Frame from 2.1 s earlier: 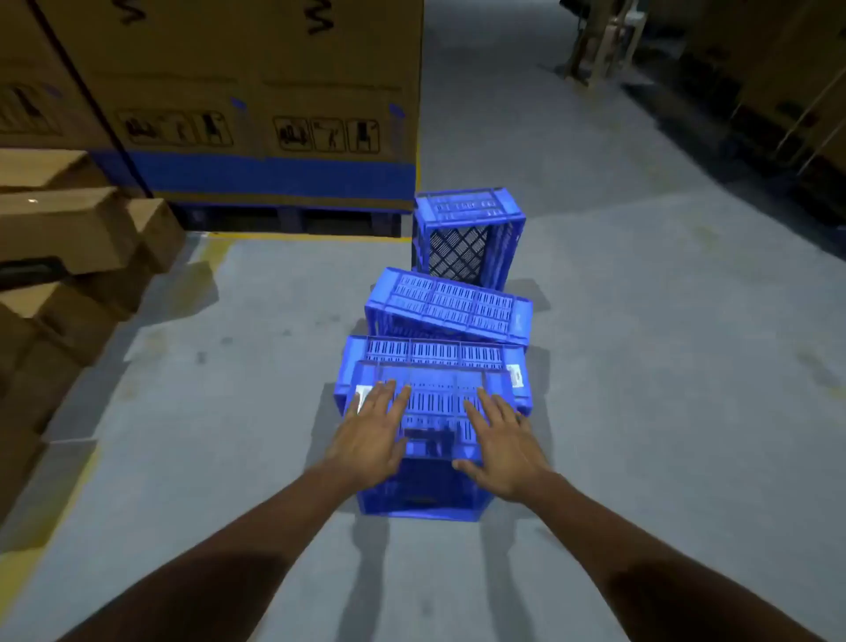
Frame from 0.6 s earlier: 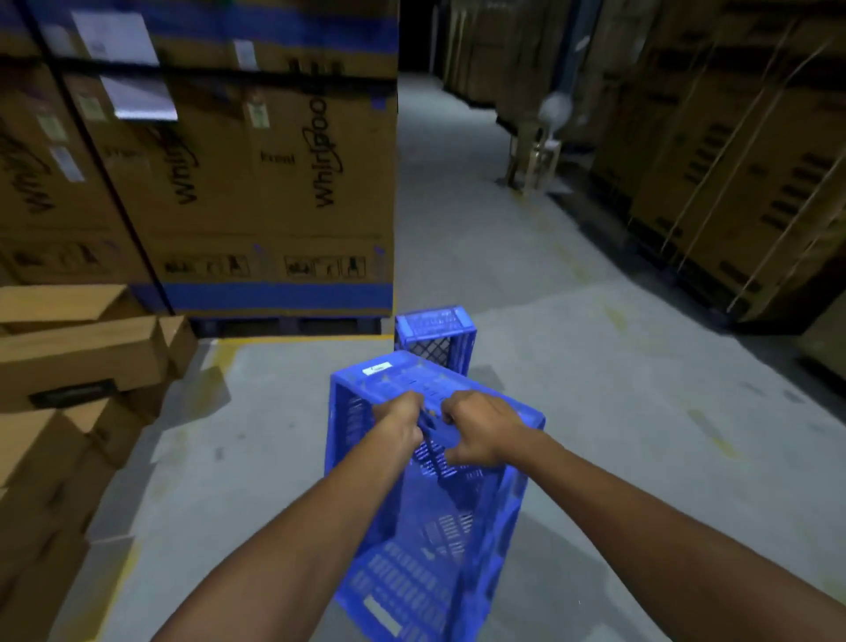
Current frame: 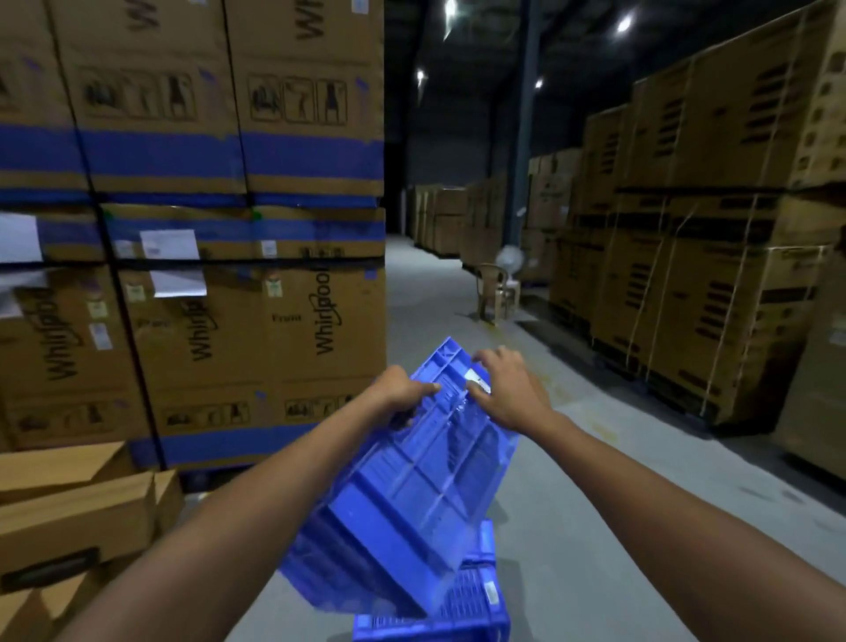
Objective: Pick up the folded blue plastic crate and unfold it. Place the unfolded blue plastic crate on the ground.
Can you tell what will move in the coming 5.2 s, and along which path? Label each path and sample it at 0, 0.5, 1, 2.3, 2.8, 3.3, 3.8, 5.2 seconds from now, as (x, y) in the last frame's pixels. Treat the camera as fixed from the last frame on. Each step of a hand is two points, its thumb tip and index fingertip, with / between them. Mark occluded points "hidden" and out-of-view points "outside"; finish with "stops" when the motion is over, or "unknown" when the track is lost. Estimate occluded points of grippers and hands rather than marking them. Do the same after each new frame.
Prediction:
blue plastic crate: (403, 490) (473, 497) (632, 459) outside outside outside outside outside
left hand: (440, 387)/(421, 399) (512, 367)/(467, 389) (682, 329)/(649, 364) outside/(821, 336) outside outside outside outside
right hand: (469, 385)/(474, 364) (550, 352)/(546, 368) (723, 354)/(717, 382) outside outside outside outside outside

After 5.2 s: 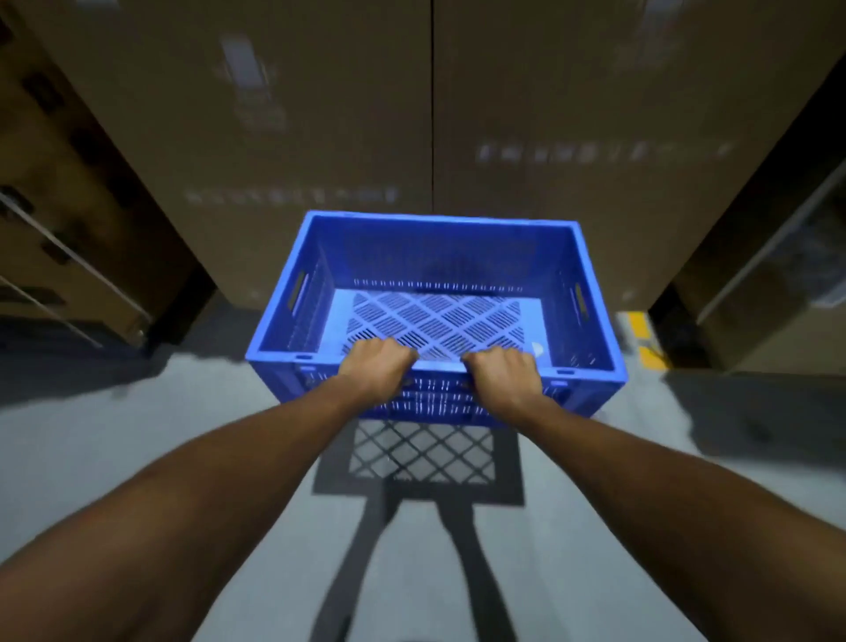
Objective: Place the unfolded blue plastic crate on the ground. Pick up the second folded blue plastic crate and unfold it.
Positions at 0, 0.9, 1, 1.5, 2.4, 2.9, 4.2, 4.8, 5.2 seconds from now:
blue plastic crate: (436, 315) (435, 411) (435, 409) (436, 409) (434, 417) (418, 426) stops
left hand: (410, 379)/(400, 368) (410, 468)/(415, 459) (409, 464)/(414, 454) (413, 458)/(414, 451) (407, 463)/(411, 464) (434, 458)/(425, 403) unknown
right hand: (476, 375)/(470, 369) (467, 467)/(461, 462) (466, 466)/(458, 460) (464, 463)/(458, 460) (466, 464)/(460, 462) (449, 466)/(459, 412) unknown

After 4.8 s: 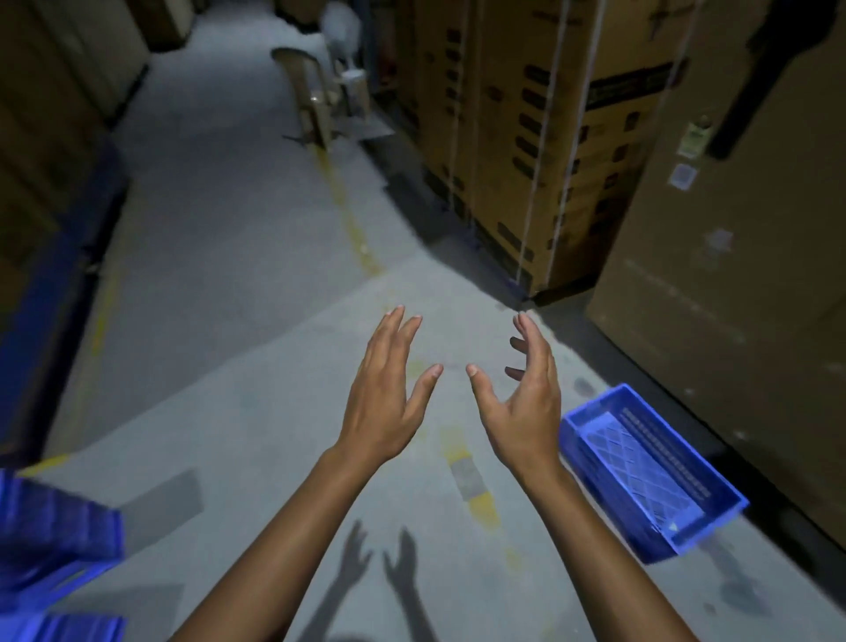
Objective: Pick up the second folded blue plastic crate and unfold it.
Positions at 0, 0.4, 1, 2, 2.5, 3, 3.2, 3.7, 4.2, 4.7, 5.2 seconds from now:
left hand: (438, 362)/(420, 315) outside outside unknown
right hand: (473, 364)/(521, 312) outside/(29, 453) outside unknown

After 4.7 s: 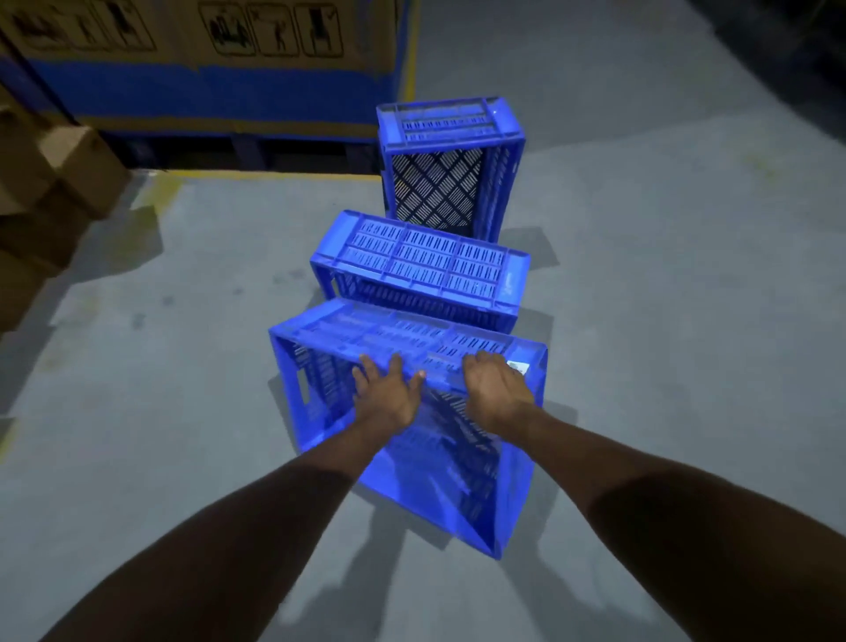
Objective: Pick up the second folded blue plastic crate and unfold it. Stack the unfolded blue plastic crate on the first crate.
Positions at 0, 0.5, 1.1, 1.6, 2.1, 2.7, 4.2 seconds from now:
blue plastic crate: (410, 417) (430, 398) (144, 207) (81, 23) (458, 105) outside outside
left hand: (420, 371)/(389, 354) (432, 243)/(412, 264) unknown
right hand: (478, 392)/(473, 367) (477, 332)/(501, 266) unknown

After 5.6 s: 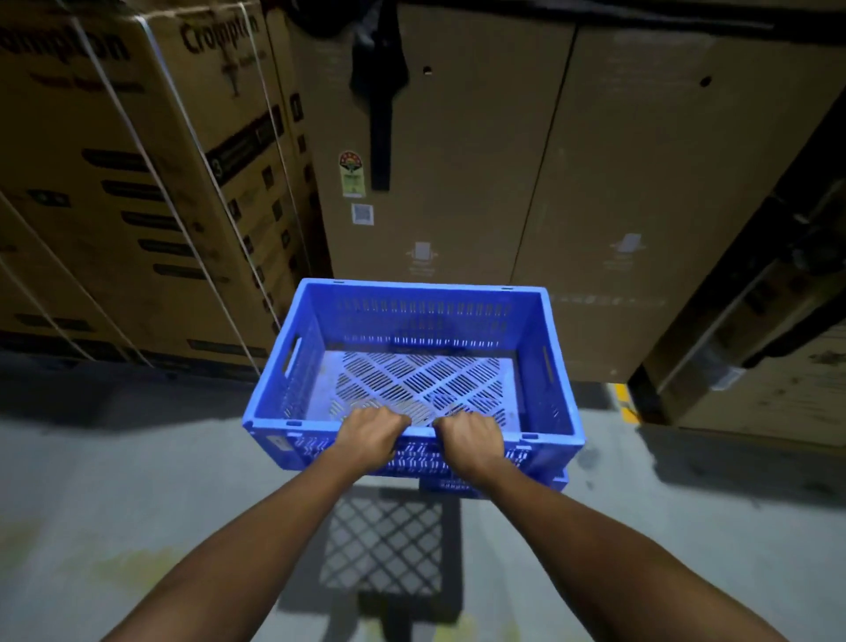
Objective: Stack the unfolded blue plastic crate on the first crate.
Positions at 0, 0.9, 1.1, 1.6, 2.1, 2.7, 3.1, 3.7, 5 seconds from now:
blue plastic crate: (416, 377) (392, 411) (398, 413) (407, 411) (430, 412) (414, 410) (407, 412) (443, 413) (496, 417)
left hand: (390, 437)/(397, 427) (390, 442)/(395, 437) (393, 443)/(397, 439) (400, 443)/(404, 439) (425, 442)/(430, 440) (405, 438)/(410, 434) (398, 445)/(401, 443) (436, 446)/(442, 442) (491, 451)/(496, 449)
right hand: (448, 431)/(441, 431) (416, 442)/(411, 439) (420, 443)/(415, 441) (429, 440)/(424, 437) (451, 445)/(451, 442) (433, 436)/(428, 433) (428, 438)/(423, 436) (466, 444)/(462, 441) (522, 452)/(521, 449)

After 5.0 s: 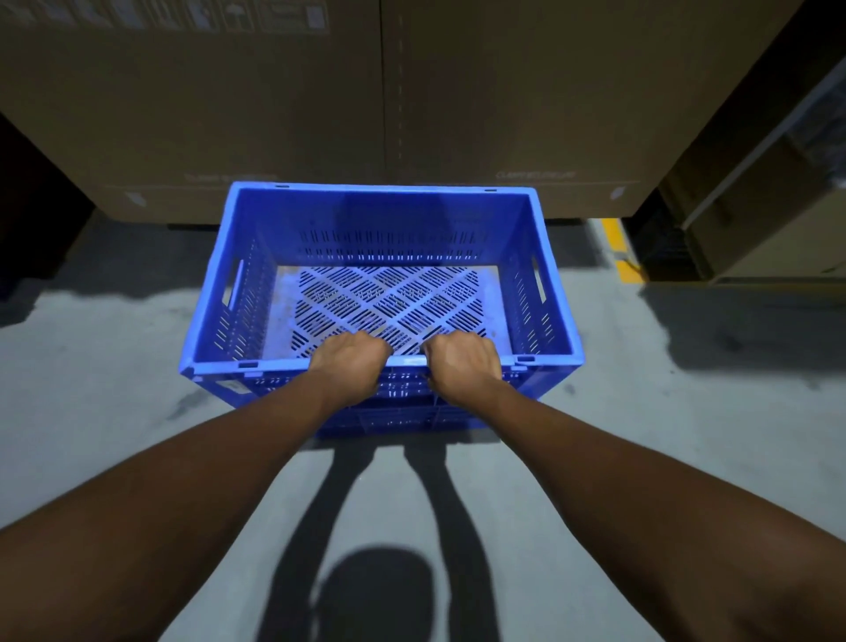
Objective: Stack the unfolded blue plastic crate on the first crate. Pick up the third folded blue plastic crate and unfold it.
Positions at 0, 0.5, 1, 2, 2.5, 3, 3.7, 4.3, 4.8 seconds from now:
left hand: (366, 370)/(379, 362) (378, 370)/(387, 364) (395, 371)/(386, 360) unknown

